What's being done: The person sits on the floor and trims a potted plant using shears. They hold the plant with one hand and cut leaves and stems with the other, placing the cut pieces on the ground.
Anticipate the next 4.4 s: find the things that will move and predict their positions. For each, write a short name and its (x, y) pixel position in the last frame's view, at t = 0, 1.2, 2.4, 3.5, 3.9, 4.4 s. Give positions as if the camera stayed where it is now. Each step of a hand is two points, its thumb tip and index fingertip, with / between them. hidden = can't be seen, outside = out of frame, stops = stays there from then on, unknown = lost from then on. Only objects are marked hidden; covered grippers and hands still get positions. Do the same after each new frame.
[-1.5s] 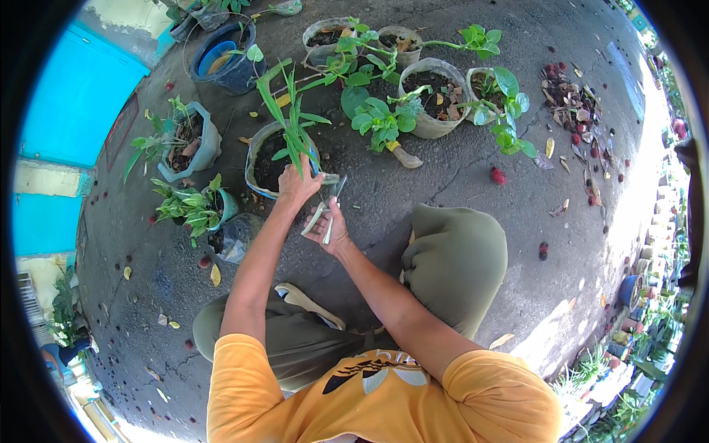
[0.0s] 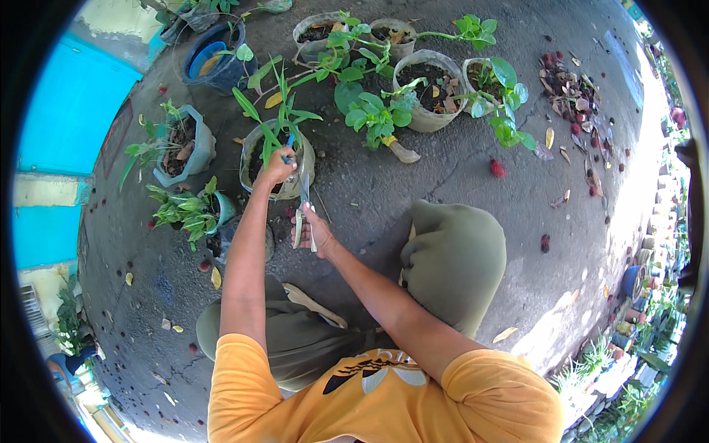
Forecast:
white-handled shears: (304, 210) (300, 206) (298, 203) (293, 222) (298, 214) (305, 210)
left hand: (295, 167)/(291, 160) (296, 168)/(292, 160) (295, 172)/(292, 163) (296, 183)/(292, 179) (296, 176)/(288, 176) (297, 175)/(291, 176)
right hand: (306, 202)/(293, 222) (310, 184)/(292, 207) (309, 182)/(291, 205) (303, 198)/(288, 218) (306, 193)/(294, 216) (311, 185)/(299, 208)

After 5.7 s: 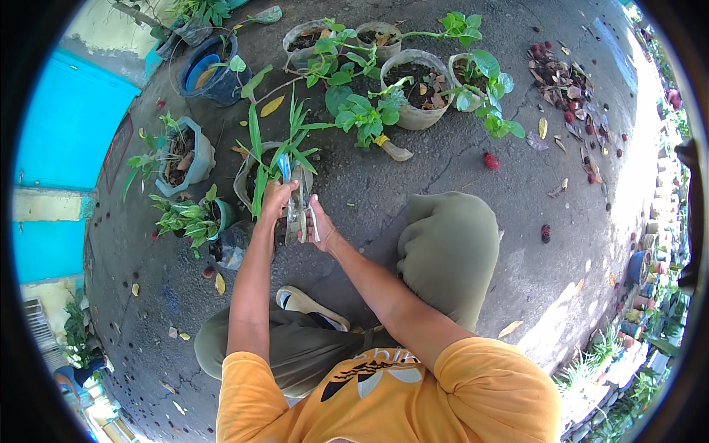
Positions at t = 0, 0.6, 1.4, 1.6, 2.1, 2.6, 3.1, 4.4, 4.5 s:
white-handled shears: (308, 214) (307, 215) (309, 206) (307, 202) (328, 212) (350, 191) (327, 177) (315, 206) (314, 207)
left hand: (296, 182)/(292, 186) (299, 186)/(296, 188) (297, 183)/(291, 182) (296, 184)/(290, 181) (302, 205)/(301, 188) (260, 202)/(247, 200) (240, 181)/(234, 168) (304, 178)/(293, 173) (298, 175)/(292, 174)
right hand: (314, 195)/(298, 217) (312, 195)/(297, 213) (314, 183)/(301, 207) (311, 179)/(297, 204) (334, 193)/(315, 220) (356, 184)/(339, 199) (329, 159)/(319, 171) (305, 205)/(307, 211) (305, 206)/(306, 214)

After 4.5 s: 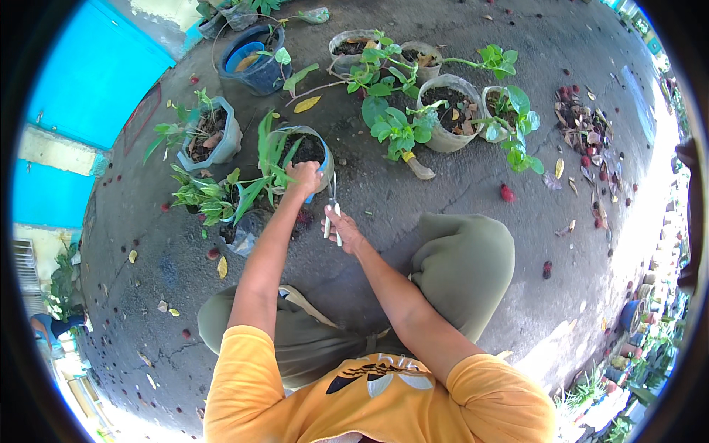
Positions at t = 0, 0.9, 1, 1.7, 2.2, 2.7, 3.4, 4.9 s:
white-handled shears: (333, 208) (321, 216) (320, 215) (310, 210) (317, 207) (321, 202) (321, 205) (330, 215)
right hand: (326, 206)/(324, 214) (326, 204)/(310, 217) (326, 203)/(310, 216) (323, 194)/(307, 208) (326, 193)/(312, 209) (329, 190)/(316, 206) (328, 188)/(315, 205) (337, 199)/(319, 220)

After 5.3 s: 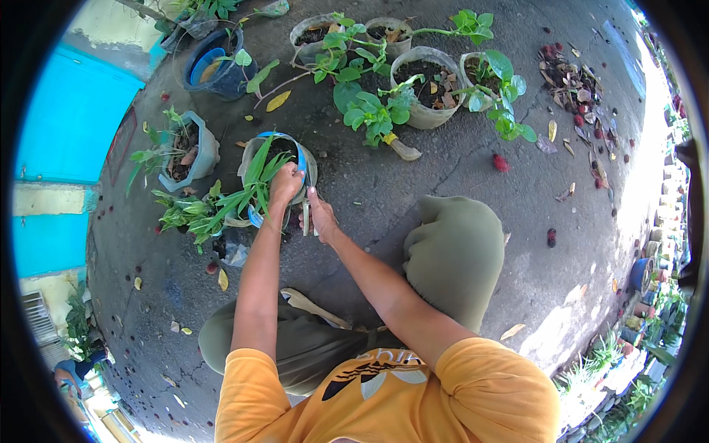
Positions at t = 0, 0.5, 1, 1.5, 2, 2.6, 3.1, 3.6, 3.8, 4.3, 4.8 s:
white-handled shears: (308, 206) (310, 204) (311, 201) (316, 199) (340, 196) (326, 197) (322, 196) (303, 196) (320, 200) (300, 212) (297, 210)
left hand: (302, 172)/(298, 176) (303, 173)/(297, 177) (301, 173)/(297, 177) (300, 172)/(293, 174) (308, 178)/(307, 166) (313, 181)/(310, 167) (315, 181)/(313, 174) (289, 195)/(285, 183) (301, 182)/(289, 174) (282, 175)/(281, 165) (282, 174)/(276, 170)
right hand: (312, 187)/(302, 207) (313, 186)/(304, 207) (315, 180)/(306, 203) (318, 180)/(308, 205) (341, 188)/(327, 203) (324, 180)/(315, 192) (313, 185)/(298, 184) (303, 183)/(293, 195) (310, 190)/(309, 199) (294, 206)/(288, 215) (294, 202)/(285, 212)

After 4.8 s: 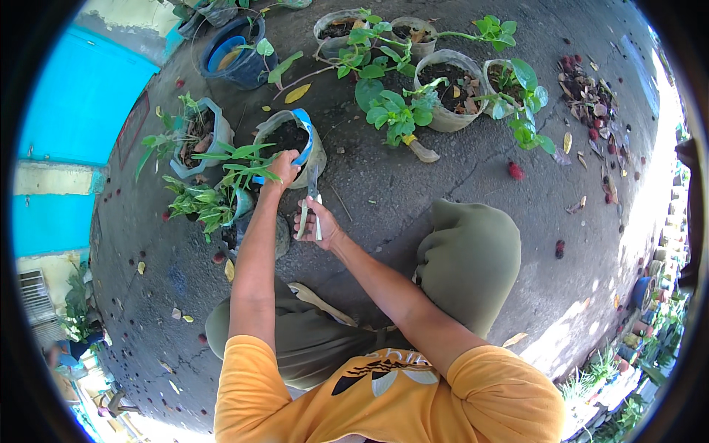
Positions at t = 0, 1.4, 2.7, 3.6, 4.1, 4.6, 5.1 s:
white-handled shears: (311, 205) (309, 193) (309, 203) (313, 195) (319, 196) (315, 214) (325, 216)
long-leaved plant in plastic pot: (288, 148) (289, 146) (291, 151) (292, 150) (293, 155) (296, 165) (297, 166)
blue plastic strip: (307, 144) (309, 146) (310, 139) (311, 141) (313, 144) (322, 164) (313, 166)
left hand: (298, 167)/(293, 163) (303, 173)/(298, 169) (309, 159)/(306, 157) (311, 162)/(308, 161) (310, 171)/(306, 169) (321, 187)/(308, 180) (316, 171)/(305, 169)
right hand: (309, 197)/(299, 206) (309, 178)/(301, 191) (311, 190)/(300, 204) (315, 177)/(307, 194) (319, 177)/(310, 198) (319, 201)/(301, 220) (324, 209)/(314, 226)

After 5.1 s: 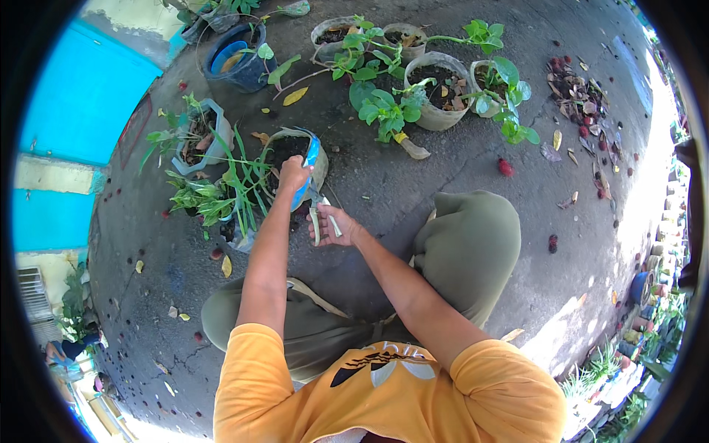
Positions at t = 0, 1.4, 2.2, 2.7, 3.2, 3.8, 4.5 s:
white-handled shears: (320, 210) (311, 206) (315, 198) (318, 196) (316, 191) (317, 189) (330, 200)
blue plastic strip: (309, 164) (307, 167) (309, 166) (312, 164) (315, 159) (315, 151) (317, 203)
left hand: (312, 168)/(302, 167) (309, 163)/(309, 163) (309, 167)/(308, 171) (319, 147)/(306, 155) (313, 148)/(307, 153) (315, 161)/(306, 158) (284, 219)/(293, 213)
right hand: (319, 203)/(309, 220) (309, 191)/(304, 207) (313, 184)/(308, 202) (315, 179)/(309, 198) (317, 177)/(306, 194) (318, 176)/(306, 192) (324, 178)/(311, 192)

